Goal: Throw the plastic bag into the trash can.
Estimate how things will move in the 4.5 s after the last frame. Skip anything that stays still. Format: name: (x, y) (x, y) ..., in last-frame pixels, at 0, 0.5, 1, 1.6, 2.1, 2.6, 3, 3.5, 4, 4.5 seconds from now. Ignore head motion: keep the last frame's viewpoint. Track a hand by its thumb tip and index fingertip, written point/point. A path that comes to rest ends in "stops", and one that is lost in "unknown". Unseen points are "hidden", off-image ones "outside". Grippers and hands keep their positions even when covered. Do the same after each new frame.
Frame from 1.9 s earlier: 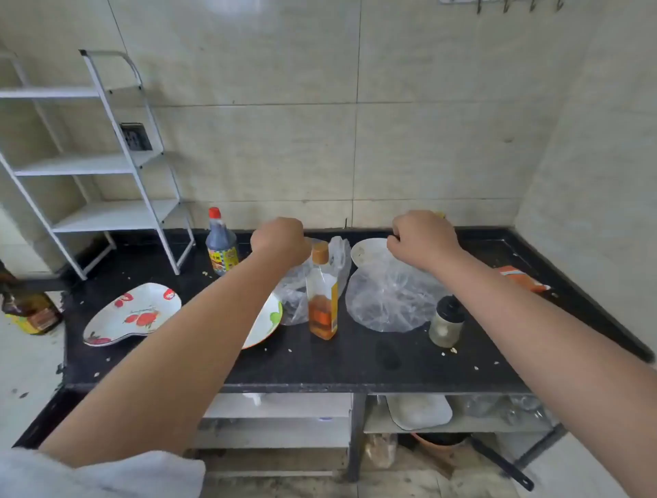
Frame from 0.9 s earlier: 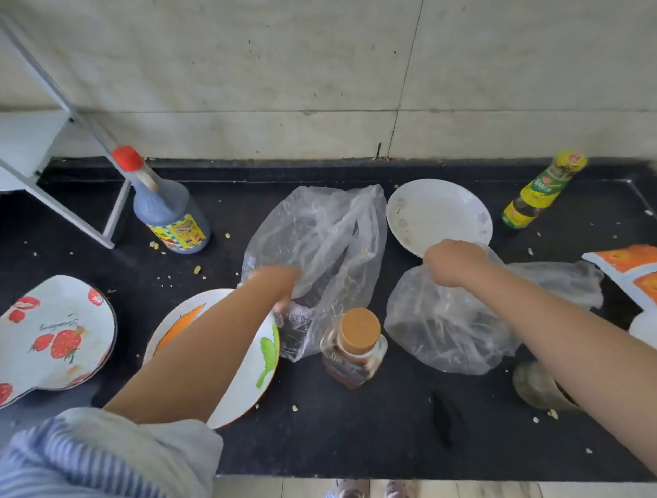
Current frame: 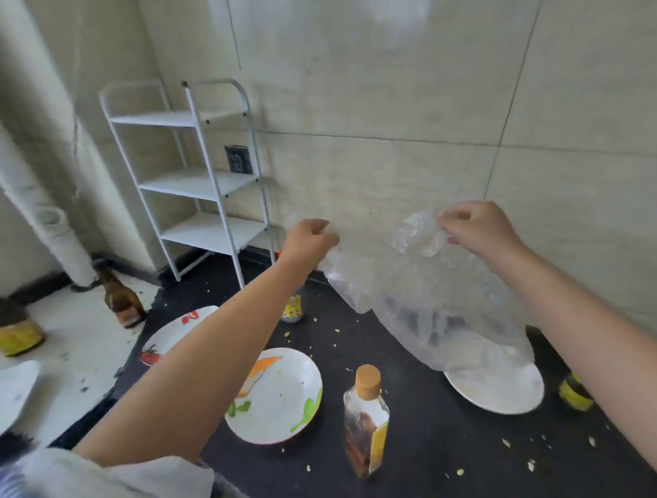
clear plastic bag: (354, 269) (63, 248) hidden hidden hidden hidden hidden hidden hidden hidden
clear plastic bag: (452, 308) (219, 270) hidden hidden hidden hidden hidden hidden hidden hidden
left hand: (333, 239)/(334, 228) outside unknown
right hand: (439, 221)/(448, 233) (111, 172)/(112, 157) unknown

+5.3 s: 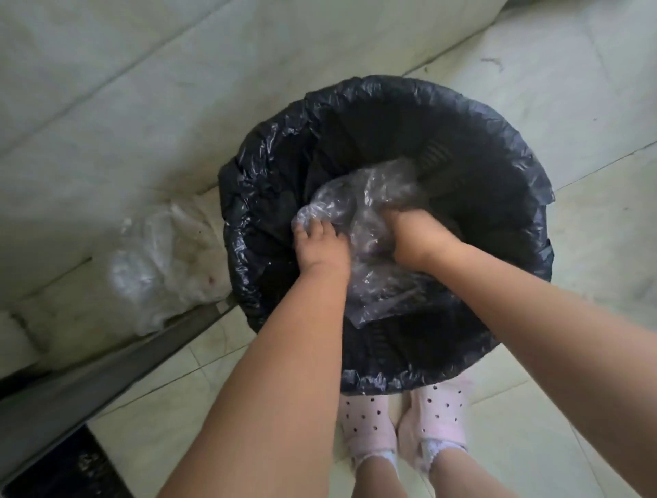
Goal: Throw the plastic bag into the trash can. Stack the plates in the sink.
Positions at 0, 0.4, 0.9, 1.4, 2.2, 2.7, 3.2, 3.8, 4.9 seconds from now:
clear plastic bag: (337, 221) (370, 264) (370, 264) hidden hidden hidden hidden hidden hidden
clear plastic bag: (385, 246) (410, 250) (410, 250) hidden hidden hidden hidden hidden hidden
left hand: (338, 260)/(334, 227) (365, 111)/(373, 78) unknown
right hand: (395, 238)/(385, 216) (545, 199)/(497, 134) unknown

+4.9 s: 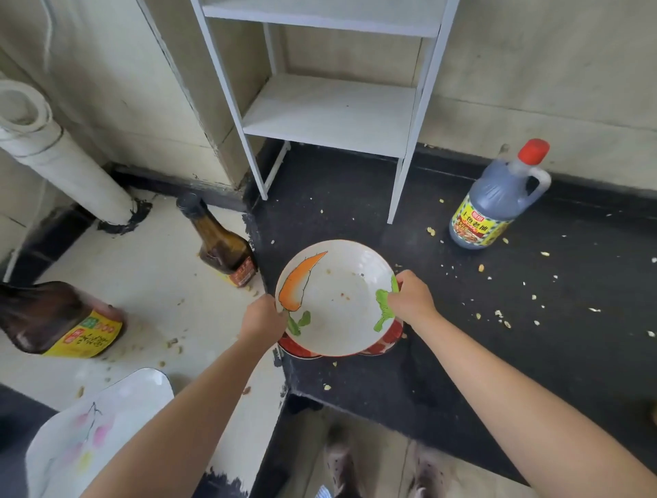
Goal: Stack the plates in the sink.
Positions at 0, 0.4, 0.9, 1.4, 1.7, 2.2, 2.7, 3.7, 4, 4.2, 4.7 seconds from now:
round carrot-pattern plate: (337, 298) (328, 305) stops
square white floral plate: (92, 431) (92, 431) (92, 431) (132, 446) (136, 446) (221, 352) (335, 291) (329, 299) stops
left hand: (280, 308)/(275, 309) (273, 306)/(263, 312) (177, 412)/(168, 401) outside outside (114, 488)/(129, 441) (273, 352)/(280, 333) (271, 342)/(265, 348) (300, 303)/(292, 284) (403, 282)/(397, 264) outside
right hand: (388, 296)/(389, 288) (398, 283)/(391, 285) (335, 310)/(323, 303) (172, 441)/(189, 403) (187, 458)/(191, 452) (286, 377)/(280, 360) (407, 310)/(397, 311) (389, 306)/(387, 312) (398, 307)/(404, 287) (505, 292)/(505, 268) outside

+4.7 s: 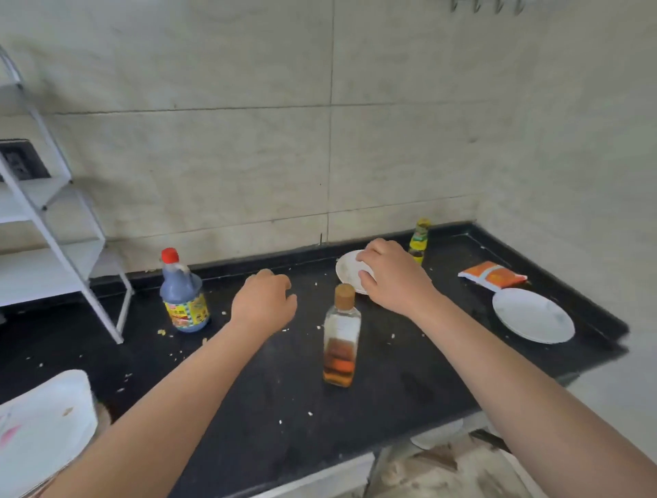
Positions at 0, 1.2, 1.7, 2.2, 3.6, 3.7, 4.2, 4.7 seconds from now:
round white plate with gray flowers: (352, 270) (382, 259) (379, 264) (379, 221) outside outside outside outside
left hand: (290, 289)/(287, 280) (362, 271)/(352, 271) (366, 296)/(370, 291) (361, 258)/(359, 253) outside outside outside outside
right hand: (359, 264)/(354, 252) (409, 262)/(409, 265) (404, 274)/(401, 280) (400, 236)/(401, 240) (2, 405)/(13, 400) outside/(14, 395) (47, 414)/(71, 419) (66, 411)/(93, 427)

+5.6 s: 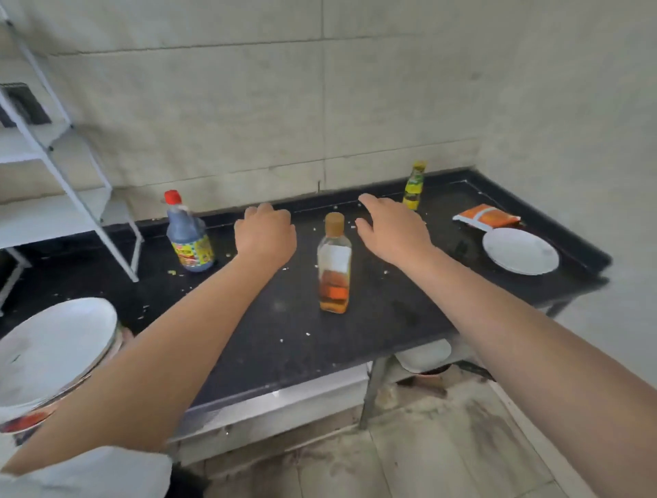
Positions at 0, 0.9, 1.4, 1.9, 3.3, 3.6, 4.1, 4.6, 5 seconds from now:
small white plate with orange stains: (520, 251) (520, 251) (508, 263) (510, 261) (76, 356) outside (58, 335) (77, 350) (76, 349)
left hand: (286, 221)/(282, 222) (514, 190)/(504, 189) (492, 256)/(502, 257) (504, 267)/(514, 258) (8, 467)/(19, 456) outside outside outside outside
right hand: (357, 212)/(358, 189) (576, 194)/(573, 191) (556, 247)/(556, 241) (557, 256)/(548, 255) (146, 304)/(149, 318) (47, 289)/(61, 295) (86, 310)/(99, 312) (87, 328)/(106, 321) (84, 320)/(112, 304)

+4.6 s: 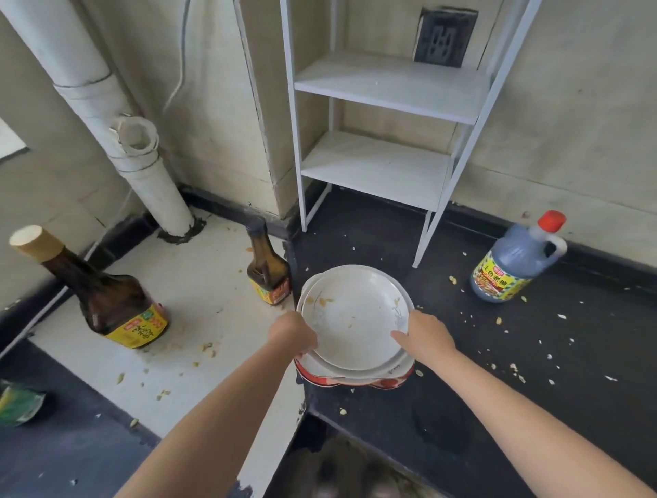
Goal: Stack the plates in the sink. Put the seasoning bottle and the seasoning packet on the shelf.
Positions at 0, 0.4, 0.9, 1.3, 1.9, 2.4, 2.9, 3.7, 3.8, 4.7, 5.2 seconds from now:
heart-shaped strawberry plate: (378, 384) (378, 384) (321, 383) (329, 421) outside outside outside outside outside hidden hidden
square white floral plate: (370, 380) (370, 380) (377, 381) (392, 408) outside outside outside outside outside hidden hidden
round white plate with gray flowers: (356, 374) (356, 374) (356, 376) (371, 407) outside outside outside outside outside hidden hidden
small white plate with orange stains: (355, 317) (356, 317) (355, 323) (357, 342) outside outside outside outside outside hidden hidden
left hand: (307, 342)/(304, 342) (313, 310)/(297, 329) (321, 305)/(312, 319) (312, 331)/(311, 344) outside outside outside outside outside outside outside
right hand: (392, 324)/(402, 321) (393, 314)/(413, 305) (386, 306)/(387, 316) (389, 327)/(391, 332) (237, 495)/(246, 487) outside outside outside outside outside outside/(127, 434)

